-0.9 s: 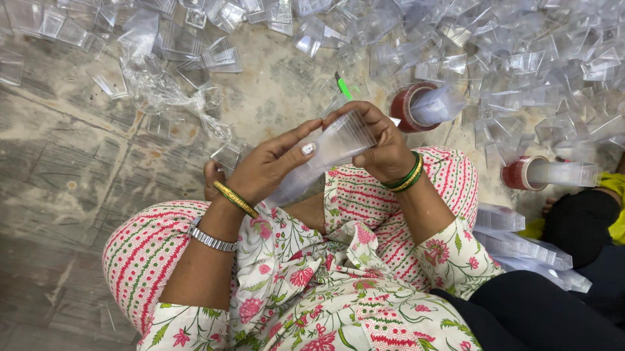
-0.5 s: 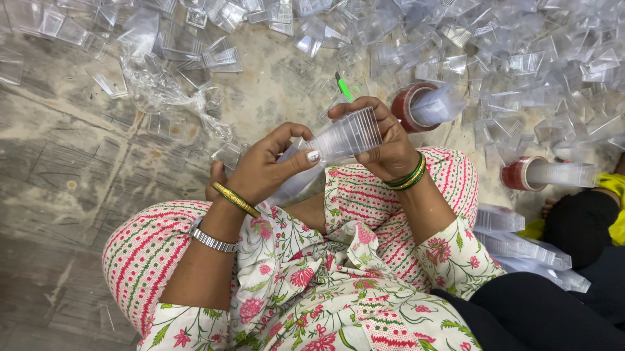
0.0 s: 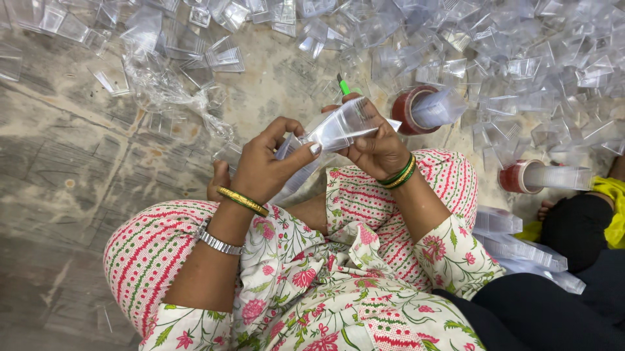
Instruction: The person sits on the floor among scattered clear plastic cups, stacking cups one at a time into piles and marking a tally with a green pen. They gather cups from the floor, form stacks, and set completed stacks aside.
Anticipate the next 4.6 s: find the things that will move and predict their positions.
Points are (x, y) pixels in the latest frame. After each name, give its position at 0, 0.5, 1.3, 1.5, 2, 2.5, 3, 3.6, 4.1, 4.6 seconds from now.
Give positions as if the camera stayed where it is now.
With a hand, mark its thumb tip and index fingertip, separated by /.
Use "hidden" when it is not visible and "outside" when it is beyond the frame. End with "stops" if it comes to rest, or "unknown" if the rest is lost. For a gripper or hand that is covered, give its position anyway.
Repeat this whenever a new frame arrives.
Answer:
stack of clear plastic cups: (308, 151) (298, 152) (294, 152) (293, 153) (290, 154) (286, 141) (288, 130) (287, 129) (291, 122) (313, 145)
clear plastic cup: (350, 121) (346, 119) (346, 117) (351, 115) (350, 132) (329, 103) hidden hidden hidden hidden
left hand: (313, 149)/(301, 139) (317, 151)/(300, 131) (314, 148)/(296, 134) (315, 148)/(297, 134) (310, 146)/(294, 137) (306, 133)/(287, 109) (260, 101)/(276, 78) (241, 89)/(294, 97) (264, 104)/(293, 103) (268, 98)/(285, 92)
right hand: (360, 141)/(346, 97) (357, 139)/(337, 115) (360, 130)/(341, 105) (361, 124)/(346, 99) (366, 145)/(334, 111) (333, 111)/(331, 88) (315, 100)/(308, 85) (466, 82)/(470, 69) (444, 91)/(462, 80) (320, 167)/(322, 82)

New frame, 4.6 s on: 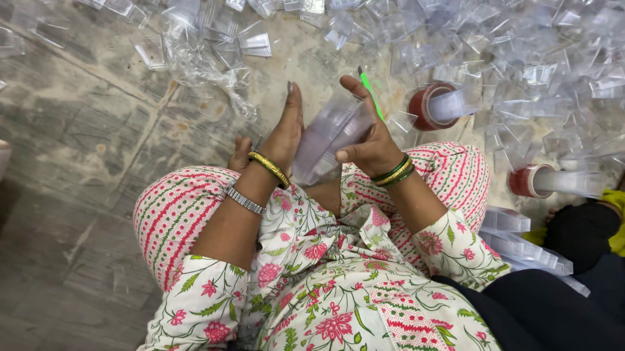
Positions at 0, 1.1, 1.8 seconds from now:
stack of clear plastic cups: (329, 138) (345, 125) (347, 130)
left hand: (291, 89)/(305, 87) (320, 121)/(334, 132) (320, 125)/(337, 139)
right hand: (336, 158)/(344, 78) (364, 139)/(375, 73) (368, 140)/(390, 77)

